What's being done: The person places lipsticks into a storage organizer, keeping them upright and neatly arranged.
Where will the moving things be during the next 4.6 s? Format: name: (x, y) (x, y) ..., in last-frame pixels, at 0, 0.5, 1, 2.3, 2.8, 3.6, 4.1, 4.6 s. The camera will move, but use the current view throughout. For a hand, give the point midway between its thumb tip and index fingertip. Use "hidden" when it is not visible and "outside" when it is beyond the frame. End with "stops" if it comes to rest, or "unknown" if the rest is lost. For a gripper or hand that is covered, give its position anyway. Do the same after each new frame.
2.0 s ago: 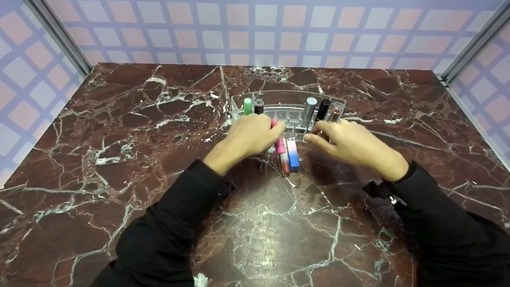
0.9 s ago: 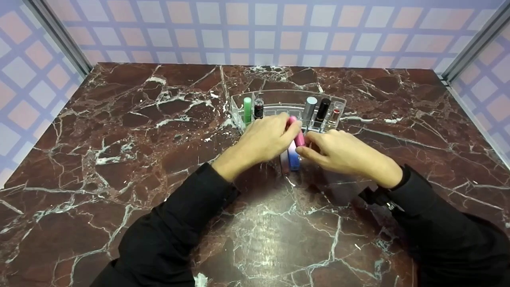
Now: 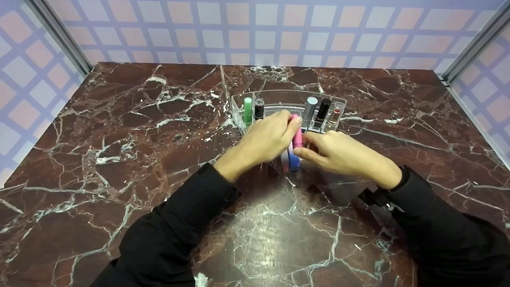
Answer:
bright pink lipstick: (297, 132) (297, 133) (296, 133) (282, 107) (273, 106) stops
left hand: (294, 123) (294, 123) (295, 123) (281, 102) (273, 100) (272, 105) (269, 106) (268, 102)
right hand: (299, 149) (299, 150) (298, 151) (309, 146) (319, 142) stops

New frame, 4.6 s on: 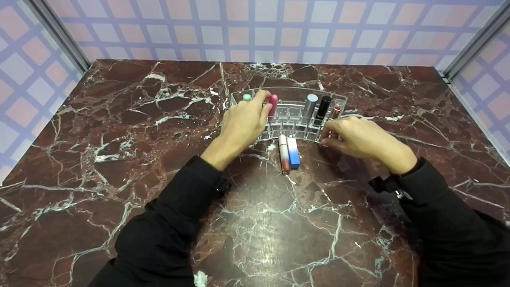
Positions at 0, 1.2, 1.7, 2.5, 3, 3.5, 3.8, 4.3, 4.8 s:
blue and pink gradient square lipstick: (293, 152) (293, 152) (293, 152) (294, 153) (300, 157) (303, 160) stops
left hand: (268, 99) (254, 101) (243, 127) stops
right hand: (320, 139) (319, 139) (319, 137) (297, 150) (300, 147) (301, 146) (301, 147) (306, 152) (305, 149)

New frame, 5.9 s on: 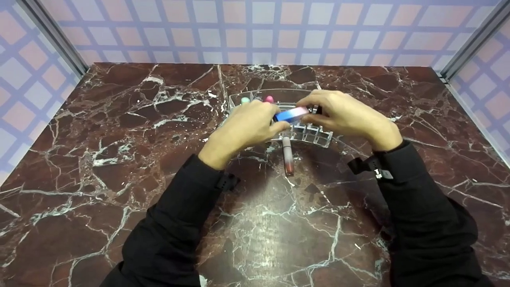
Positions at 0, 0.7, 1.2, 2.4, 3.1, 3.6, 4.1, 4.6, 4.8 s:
blue and pink gradient square lipstick: (291, 115) (292, 115) (294, 122) (297, 126) (293, 127) stops
left hand: (280, 124) (282, 127) (285, 136) (288, 147) stops
right hand: (298, 114) (300, 106) (299, 107) (293, 109) (287, 112) (286, 106) (286, 110) stops

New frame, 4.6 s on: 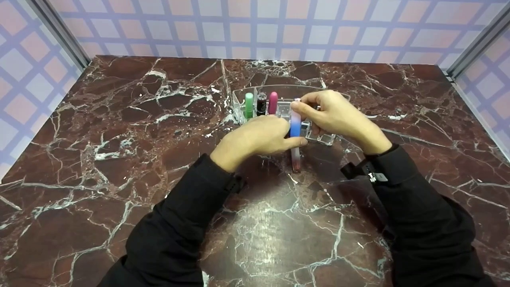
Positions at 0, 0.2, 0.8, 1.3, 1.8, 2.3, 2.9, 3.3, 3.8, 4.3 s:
blue and pink gradient square lipstick: (296, 120) (295, 121) (297, 115) (297, 113) (300, 104) stops
left hand: (292, 142) (291, 143) (283, 140) (267, 136) (257, 130) (250, 124) (242, 131) stops
right hand: (291, 109) (290, 109) (293, 102) (294, 101) (296, 98) (297, 97) (297, 98) (297, 98) (299, 91) (305, 89)

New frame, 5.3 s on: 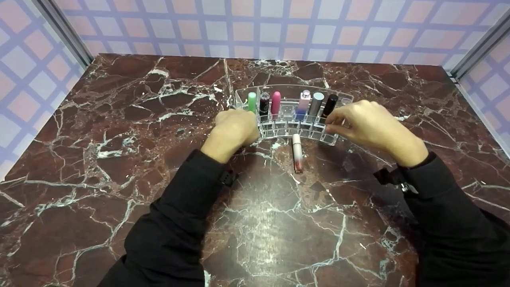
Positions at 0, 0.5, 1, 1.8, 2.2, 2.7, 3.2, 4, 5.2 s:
white and red gradient lip gloss tube: (297, 153) (297, 153) (297, 153) (297, 153) (297, 153) (297, 153) (297, 157) (287, 161) (298, 152)
left hand: (244, 129) (244, 130) (245, 129) (245, 129) (266, 130) (290, 137) (291, 143) (280, 145) (290, 131)
right hand: (324, 125) (326, 135) (326, 139) stops

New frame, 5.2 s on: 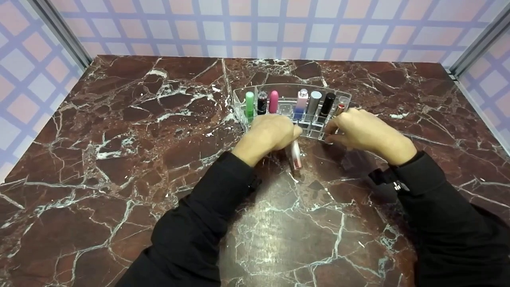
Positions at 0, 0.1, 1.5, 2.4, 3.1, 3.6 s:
white and red gradient lip gloss tube: (296, 151) (297, 147) (300, 122) stops
left hand: (288, 130) (289, 127) (288, 107) (288, 104) (294, 106) (297, 111)
right hand: (323, 138) (324, 139) (316, 131) (305, 139) (304, 141) (300, 141)

